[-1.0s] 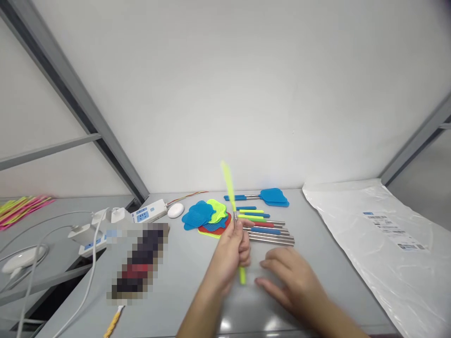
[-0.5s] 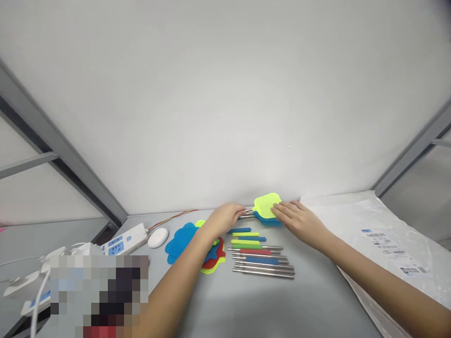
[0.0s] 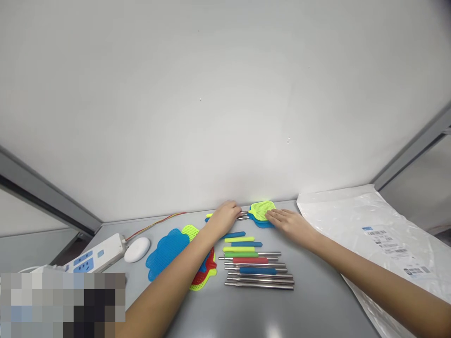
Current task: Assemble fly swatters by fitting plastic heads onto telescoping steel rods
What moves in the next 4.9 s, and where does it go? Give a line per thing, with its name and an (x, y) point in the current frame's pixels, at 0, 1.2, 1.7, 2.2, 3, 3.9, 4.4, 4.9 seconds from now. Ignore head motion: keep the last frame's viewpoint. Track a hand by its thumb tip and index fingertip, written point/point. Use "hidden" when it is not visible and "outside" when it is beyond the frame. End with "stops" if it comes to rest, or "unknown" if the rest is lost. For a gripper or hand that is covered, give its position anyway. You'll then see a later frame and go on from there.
neon yellow swatter head: (190, 232) (190, 232) (190, 232) (199, 244) (208, 260) outside outside outside
telescoping steel rod: (259, 286) (259, 286) (259, 286) (259, 286) (259, 286) (259, 286) (251, 289) (238, 316)
left hand: (243, 213)/(241, 217) (228, 243)/(230, 229) (178, 317)/(184, 286) (200, 272)/(202, 258) (216, 289)/(218, 273) (237, 337)/(236, 324) outside/(222, 316) (232, 329)/(227, 327)
right hand: (277, 222)/(265, 217) (272, 246)/(263, 241) (240, 307)/(232, 300) (240, 327)/(233, 325) (261, 279)/(257, 272) (260, 296)/(262, 293) (256, 287)/(255, 289) (241, 324)/(245, 317)

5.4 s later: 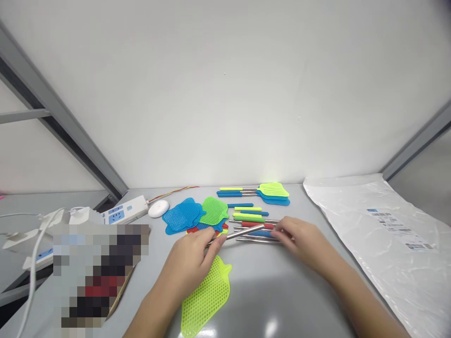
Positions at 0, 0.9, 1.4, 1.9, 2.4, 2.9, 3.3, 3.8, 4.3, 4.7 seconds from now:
neon yellow swatter head: (207, 295) (207, 295) (207, 295) (207, 295) (207, 295) (207, 295) (207, 295) (207, 295) (189, 269) (186, 252)
telescoping steel rod: (238, 234) (238, 230) (242, 239) (256, 255) (253, 247) (251, 290) (250, 292) (249, 289) (242, 287) (231, 279)
green handle grip: (249, 219) (249, 219) (249, 219) (256, 209) (293, 241) (310, 277) (304, 285) (303, 286) (299, 286) (301, 290)
left hand: (222, 238)/(209, 254) (223, 237)/(214, 250) (229, 245)/(220, 256) (244, 259)/(236, 266) (233, 247)/(216, 257) (240, 285)/(230, 286) (237, 288)/(234, 279) (231, 288)/(238, 280) (230, 287)/(233, 288) (216, 282)/(222, 284)
right hand: (278, 231)/(279, 236) (265, 245)/(267, 249) (263, 222)/(262, 220) (267, 212)/(267, 213) (307, 241)/(300, 238) (318, 272)/(317, 272) (311, 286)/(299, 276) (306, 286)/(297, 277) stops

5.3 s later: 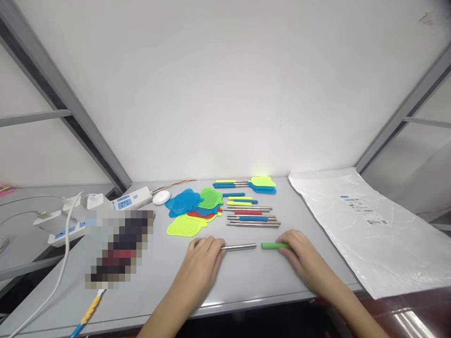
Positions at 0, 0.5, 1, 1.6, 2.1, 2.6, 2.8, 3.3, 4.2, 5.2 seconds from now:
telescoping steel rod: (233, 247) (231, 248) (231, 249) (231, 248) (237, 252) (261, 247) (269, 245) (261, 227) (244, 253) (243, 252)
green handle grip: (278, 245) (272, 238) (256, 201) (251, 205) (251, 203) stops
neon yellow handle grip: (240, 204) (240, 204) (240, 204) (240, 204) (236, 204) (231, 199) (244, 179) (276, 208) (276, 233) (271, 242)
left hand: (223, 252)/(225, 253) (221, 251)/(223, 253) (220, 251)/(223, 253) (220, 250)/(224, 253) (226, 254)/(230, 252) (251, 252)/(254, 243) (254, 251)/(260, 240) (254, 232)/(255, 230) (231, 253)/(237, 252) (231, 255)/(238, 253)
right hand: (283, 247)/(278, 247) (279, 241)/(275, 236) (263, 202)/(261, 201) (261, 205)/(256, 207) (237, 200)/(237, 201) (228, 199)/(229, 199) (239, 181)/(236, 176) (272, 209)/(269, 204) (271, 233)/(269, 234) (265, 244)/(259, 235)

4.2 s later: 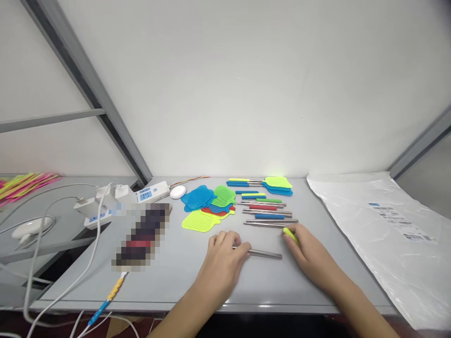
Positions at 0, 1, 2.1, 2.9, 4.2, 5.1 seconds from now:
telescoping steel rod: (256, 253) (256, 251) (255, 240) (260, 245) (251, 238) (257, 246)
neon yellow handle grip: (292, 236) (285, 245) (305, 238) (297, 244) (292, 243) (293, 247)
left hand: (243, 252)/(249, 252) (243, 253)/(251, 252) (237, 247)/(245, 244) (235, 250)/(248, 244) (230, 234)/(234, 232) (237, 246)/(239, 257)
right hand: (286, 235)/(284, 236) (279, 246)/(273, 236) (303, 231)/(312, 240) (295, 233)/(306, 245) (292, 244)/(296, 246) (294, 246)/(301, 249)

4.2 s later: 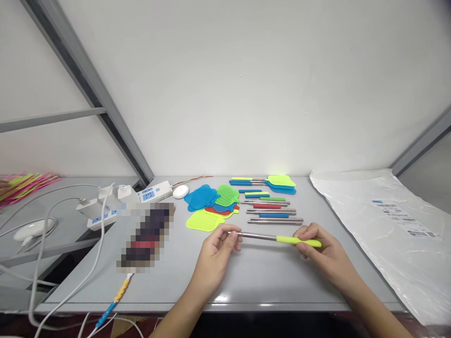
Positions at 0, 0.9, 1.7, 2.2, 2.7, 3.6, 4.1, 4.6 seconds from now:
telescoping steel rod: (258, 237) (263, 245) (250, 235) (252, 222) (251, 229) (250, 229) (261, 234) (249, 236)
neon yellow handle grip: (299, 241) (299, 245) (280, 250) (274, 248) (273, 261) (274, 252) (292, 253) (278, 255)
left hand: (236, 233)/(240, 231) (244, 245)/(245, 256) (237, 230)/(236, 240) (232, 212)/(249, 218) (248, 225)/(261, 243) (251, 223)/(263, 235) (242, 215)/(250, 234) (233, 218)/(246, 231)
right hand: (299, 242)/(303, 244) (301, 245)/(308, 248) (282, 253)/(275, 256) (278, 255)/(271, 270) (275, 270)/(275, 289) (273, 256)/(278, 274) (289, 257)/(299, 269) (277, 259)/(289, 273)

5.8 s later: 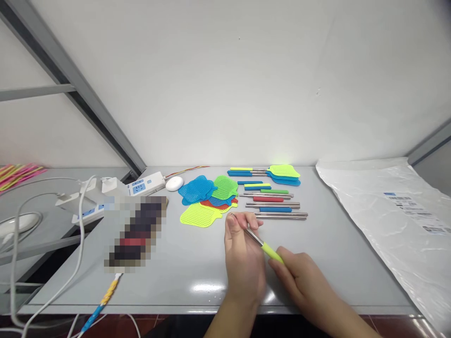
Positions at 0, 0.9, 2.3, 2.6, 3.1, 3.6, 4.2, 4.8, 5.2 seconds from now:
telescoping steel rod: (253, 235) (273, 240) hidden hidden hidden hidden hidden hidden (258, 237)
neon yellow handle grip: (275, 255) (285, 206) (281, 209) (281, 208) (280, 209) (262, 213) (243, 247) (239, 248) (226, 240)
left hand: (229, 218)/(246, 229) (289, 245)/(292, 225) (271, 240)/(281, 249) (270, 240)/(280, 250) (271, 240)/(284, 240) (259, 246)/(258, 241) (234, 251)/(227, 274) (227, 247)/(219, 266) (207, 239)/(207, 251)
right hand: (270, 262)/(284, 280) (270, 200)/(270, 216) (263, 200)/(273, 223) (263, 201)/(273, 222) (263, 203)/(272, 224) (248, 214)/(265, 226) (249, 250)/(260, 254) (252, 250)/(260, 252) (269, 239)/(264, 243)

